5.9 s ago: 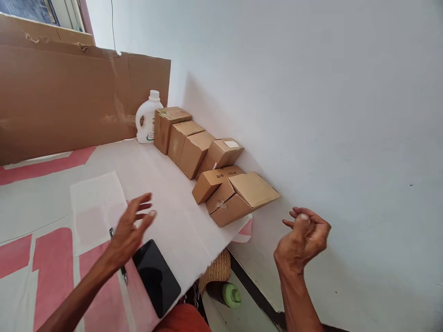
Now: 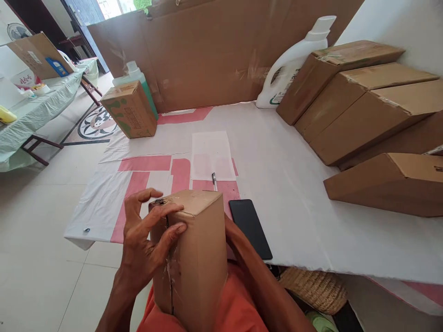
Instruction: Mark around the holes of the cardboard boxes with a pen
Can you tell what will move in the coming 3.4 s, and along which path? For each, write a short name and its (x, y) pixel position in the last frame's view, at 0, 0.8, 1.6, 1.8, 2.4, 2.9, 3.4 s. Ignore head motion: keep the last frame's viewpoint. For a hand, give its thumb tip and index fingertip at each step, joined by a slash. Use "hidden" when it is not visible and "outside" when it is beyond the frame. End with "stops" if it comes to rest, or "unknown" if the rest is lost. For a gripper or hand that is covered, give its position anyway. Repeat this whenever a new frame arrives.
plain taped cardboard box with a corner hole: (192, 258) (193, 268) (189, 263) (188, 263) (186, 262) (188, 261) (185, 260)
left hand: (178, 218)/(179, 205) (187, 220)/(189, 207) (175, 217)/(168, 187) (166, 219)/(172, 192) (165, 225)/(175, 210) (169, 222)/(178, 210) (157, 217)/(170, 208)

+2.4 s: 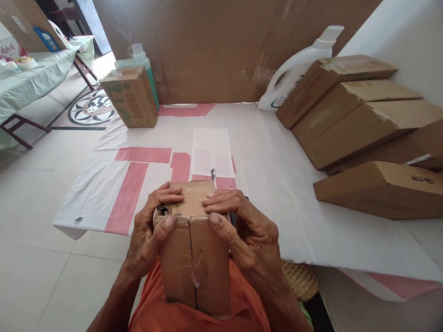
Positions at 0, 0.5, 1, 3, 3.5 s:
plain taped cardboard box with a corner hole: (195, 251) (198, 250) (190, 250) (202, 243) (241, 250)
clear pen with black grip: (214, 178) (214, 178) (214, 178) (223, 173) (327, 194)
left hand: (173, 215)/(181, 200) (177, 212)/(184, 200) (163, 207)/(175, 199) (188, 233)/(188, 200) (232, 286)/(225, 210)
right hand: (210, 212)/(208, 218) (226, 205)/(217, 210) (235, 202)/(227, 204) (220, 192)/(229, 205) (271, 168)/(260, 164)

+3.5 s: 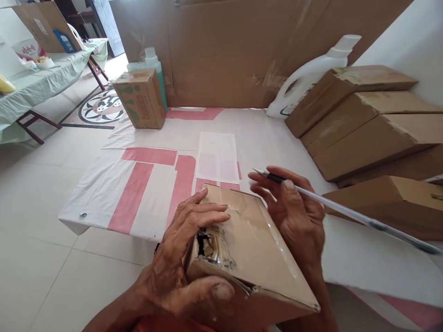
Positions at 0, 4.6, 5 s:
plain taped cardboard box with a corner hole: (246, 258) (191, 292) (191, 291)
left hand: (236, 294)/(231, 216) (215, 264)/(211, 236) (210, 251)/(207, 228)

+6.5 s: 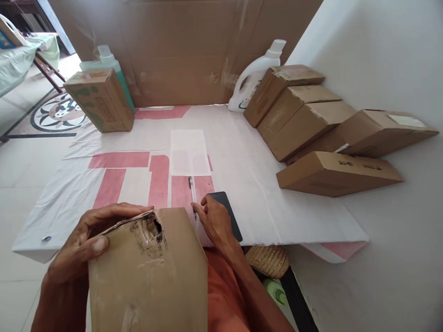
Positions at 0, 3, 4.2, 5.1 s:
plain taped cardboard box with a corner hole: (149, 275) (158, 219) (163, 203) (110, 157)
black smartphone: (228, 212) (238, 203) (232, 183) (232, 183)
left hand: (116, 229)/(141, 209) (132, 178)/(138, 173) (132, 204)/(143, 214) (101, 162)/(100, 160)
right hand: (196, 204)/(200, 206) (244, 191)/(239, 209) (178, 218)/(179, 198) (129, 165)/(138, 160)

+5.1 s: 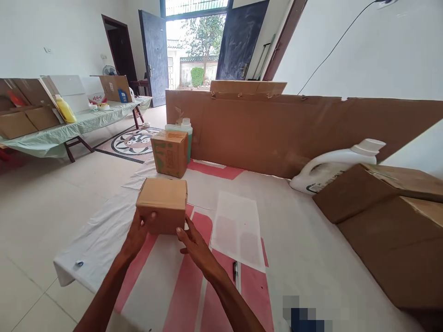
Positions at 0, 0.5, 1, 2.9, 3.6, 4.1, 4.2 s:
plain taped cardboard box with a corner hole: (163, 205) (159, 167) stops
flat brown cardboard box with black logos: outside outside outside outside (204, 265) (187, 278) (187, 276)
left hand: (156, 209)/(152, 201) (159, 172)/(151, 173) (204, 206)/(184, 182) outside/(378, 316) (168, 276)/(176, 264) (150, 268)/(151, 251) (146, 269)/(149, 248)
right hand: (178, 224)/(183, 213) (162, 180)/(170, 177) (339, 303)/(322, 286) outside (236, 291)/(232, 274) (225, 298)/(223, 267) (222, 307)/(226, 266)

